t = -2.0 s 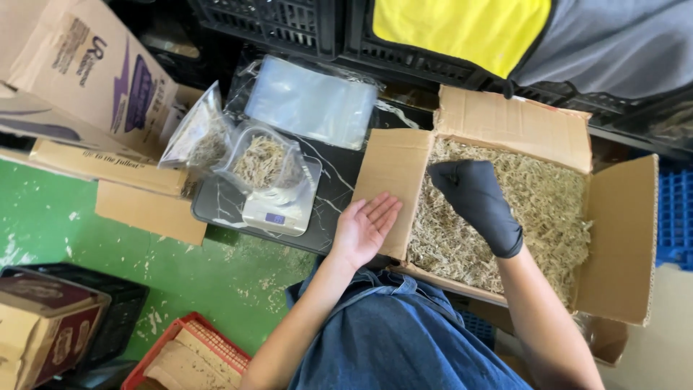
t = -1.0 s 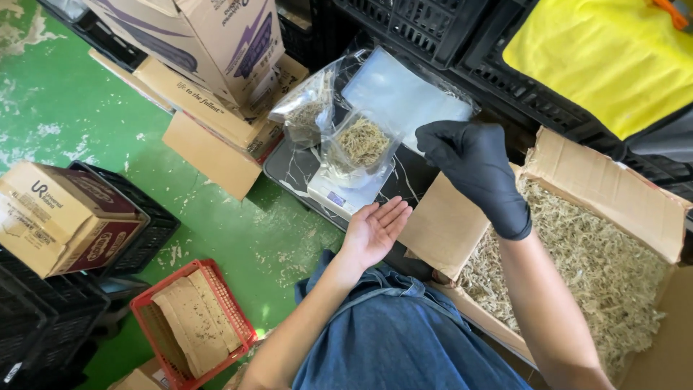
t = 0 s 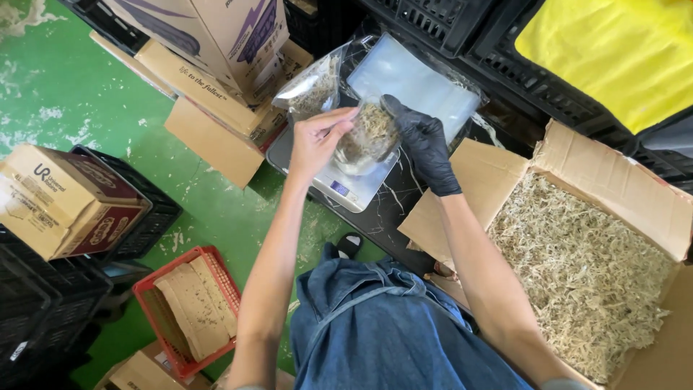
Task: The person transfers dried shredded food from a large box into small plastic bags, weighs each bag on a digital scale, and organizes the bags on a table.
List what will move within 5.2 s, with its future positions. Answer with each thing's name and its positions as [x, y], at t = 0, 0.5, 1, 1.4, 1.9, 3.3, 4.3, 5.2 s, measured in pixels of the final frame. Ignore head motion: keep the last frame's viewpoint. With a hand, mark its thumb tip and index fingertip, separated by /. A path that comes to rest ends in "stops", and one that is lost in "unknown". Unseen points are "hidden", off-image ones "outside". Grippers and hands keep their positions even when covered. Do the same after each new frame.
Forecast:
clear zip bag of dried shreds: [367, 135] [365, 136] [348, 134] [342, 137] [358, 135] [371, 163] [380, 187] [374, 183]
left hand: [350, 123]/[353, 113] [335, 112]/[345, 108] [364, 166]/[350, 107] [367, 151]/[354, 109] [351, 140]/[345, 104] [376, 127]/[373, 134] [361, 161]/[364, 167] [312, 182]/[311, 188]
right hand: [392, 117]/[385, 103] [394, 109]/[386, 97] [354, 166]/[354, 143] [343, 160]/[366, 145] [394, 97]/[386, 67] [383, 127]/[390, 114] [374, 151]/[379, 151] [403, 140]/[409, 142]

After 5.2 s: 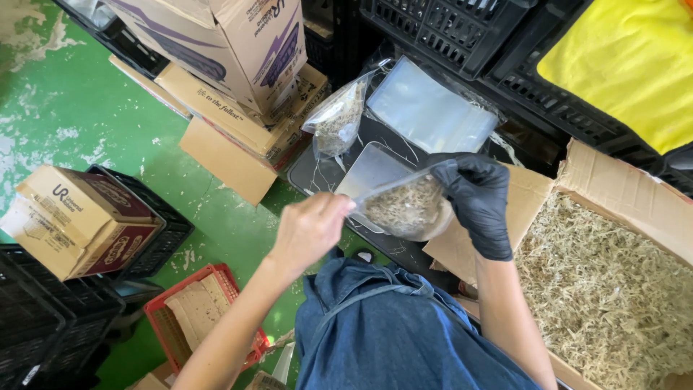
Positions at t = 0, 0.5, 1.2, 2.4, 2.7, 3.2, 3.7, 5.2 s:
clear zip bag of dried shreds: [404, 205] [303, 162] [313, 155] [346, 124] [346, 124] [346, 124] [346, 124] [343, 115]
clear zip bag of dried shreds: [338, 116] [338, 116] [338, 116] [313, 67] [387, 21] [369, 17] [384, 25] [396, 42]
left hand: [344, 205]/[343, 211] [260, 153]/[253, 156] [326, 182]/[288, 150] [291, 82]/[304, 85] [355, 60]/[355, 58] [358, 47]/[349, 45] [380, 61]/[364, 39] [360, 147]/[341, 105]
right hand: [435, 163]/[441, 165] [335, 148]/[333, 139] [396, 144]/[398, 121] [478, 123]/[479, 127] [486, 128]/[489, 114] [479, 132]/[473, 122] [445, 114]/[441, 110] [470, 127]/[469, 130]

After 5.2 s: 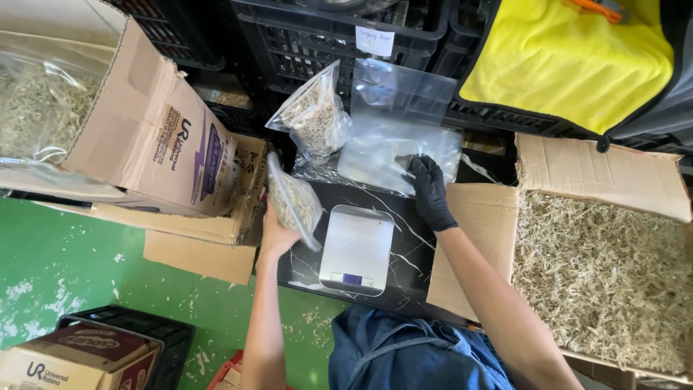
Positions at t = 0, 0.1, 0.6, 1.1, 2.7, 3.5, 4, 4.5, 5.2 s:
clear zip bag of dried shreds: [293, 203] [286, 184] [304, 159] stops
clear plastic zip bag: [395, 121] [391, 120] [421, 135] [578, 220] [553, 173] [663, 261] [617, 268] [572, 235] [581, 230]
left hand: [323, 226]/[287, 188] [326, 201]/[283, 171] [328, 194]/[275, 176] [553, 258]/[563, 254] [586, 239]/[583, 239] [622, 191]/[636, 168] [571, 196]/[572, 198] [495, 180]/[493, 186] [573, 262]/[649, 196]
right hand: [419, 158]/[419, 159] [417, 163]/[415, 164] [449, 173]/[453, 170] [615, 210]/[603, 202] [587, 243]/[585, 248] [668, 224]/[632, 181] [604, 248]/[564, 216] [590, 296]/[601, 253] [639, 247]/[636, 235]

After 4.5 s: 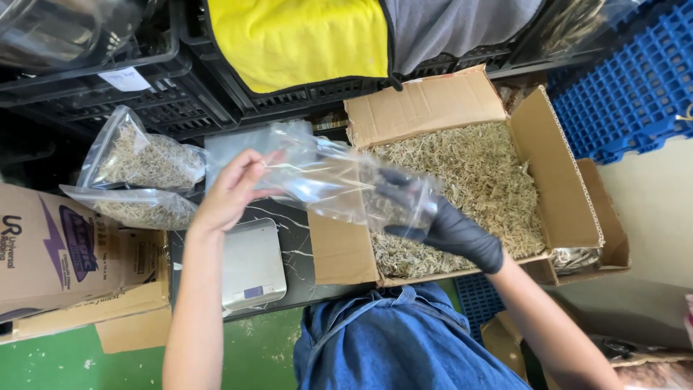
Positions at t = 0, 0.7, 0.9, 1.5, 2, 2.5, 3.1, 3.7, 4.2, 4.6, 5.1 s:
clear plastic zip bag: [346, 182] [330, 177] [289, 201] [305, 202] [294, 185] [320, 178] [323, 180] [403, 156] [450, 177] [452, 173] [455, 171]
handful of dried shreds: hidden hidden hidden hidden hidden hidden hidden [480, 169] [490, 164] [501, 158] [480, 162]
left hand: [268, 161]/[272, 166] [361, 204]/[353, 128] [319, 206]/[263, 137] [332, 207]/[284, 144] [316, 203]/[254, 130] [328, 206]/[270, 120] [323, 204]/[270, 120] [416, 188]/[396, 121] [465, 213]/[463, 157] [464, 210]/[465, 152] [466, 208]/[465, 151]
right hand: [375, 228]/[365, 188] [378, 172]/[366, 163] [376, 197]/[371, 163] [367, 228]/[360, 201] [388, 212]/[385, 186] [424, 203]/[428, 170] [394, 232]/[389, 198] [450, 188]/[460, 150] [479, 186]/[483, 130] [481, 188]/[495, 116] [470, 180]/[466, 142]

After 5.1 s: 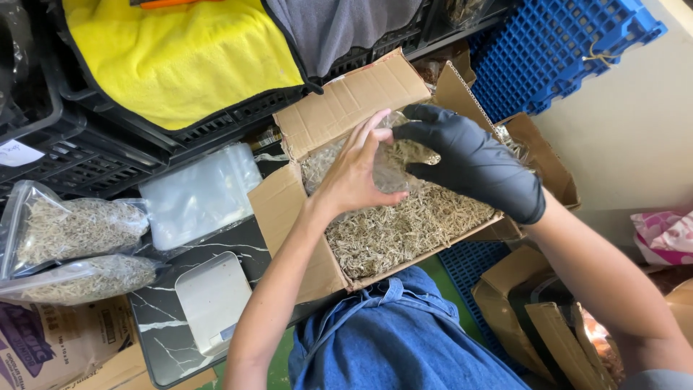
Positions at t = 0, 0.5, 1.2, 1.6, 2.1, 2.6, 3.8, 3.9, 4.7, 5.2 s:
clear plastic zip bag: [388, 165] [379, 161] [375, 159] [376, 159] [374, 157] [370, 156] [369, 162] [369, 161] [366, 160] [363, 161]
left hand: [408, 197]/[392, 143] [401, 194]/[380, 144] [392, 186]/[373, 141] [391, 187]/[372, 141] [388, 187]/[369, 139] [384, 187]/[364, 140] stops
right hand: [402, 171]/[388, 135] [425, 121]/[417, 116] [438, 159]/[431, 148] [428, 176]/[426, 154] [416, 293]/[405, 291] [421, 301]/[416, 300] [454, 160]/[446, 159] [441, 135]/[429, 133] [410, 121]/[383, 105] [392, 183]/[380, 133]

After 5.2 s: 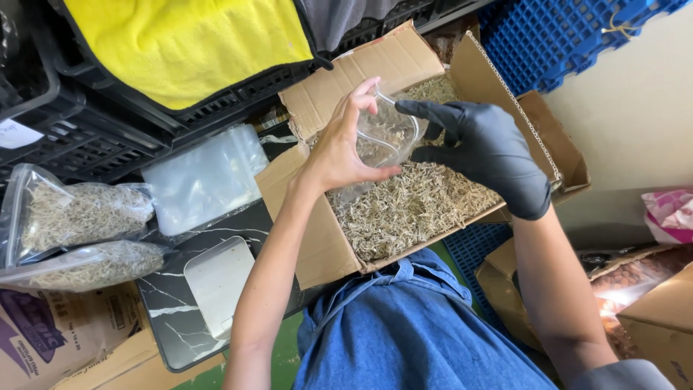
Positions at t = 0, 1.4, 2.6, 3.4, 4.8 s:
clear plastic zip bag: [382, 138] [355, 142] [327, 131] [392, 153] [411, 152]
handful of dried shreds: hidden hidden [417, 151] [465, 94] [438, 127]
left hand: [403, 170]/[378, 114] [369, 185]/[339, 123] [341, 166]/[300, 113] [411, 194]/[384, 128] [417, 183]/[399, 130]
right hand: [413, 160]/[402, 106] [375, 245]/[350, 212] [411, 168]/[413, 121] [445, 122]/[457, 64] [424, 139]/[417, 100]

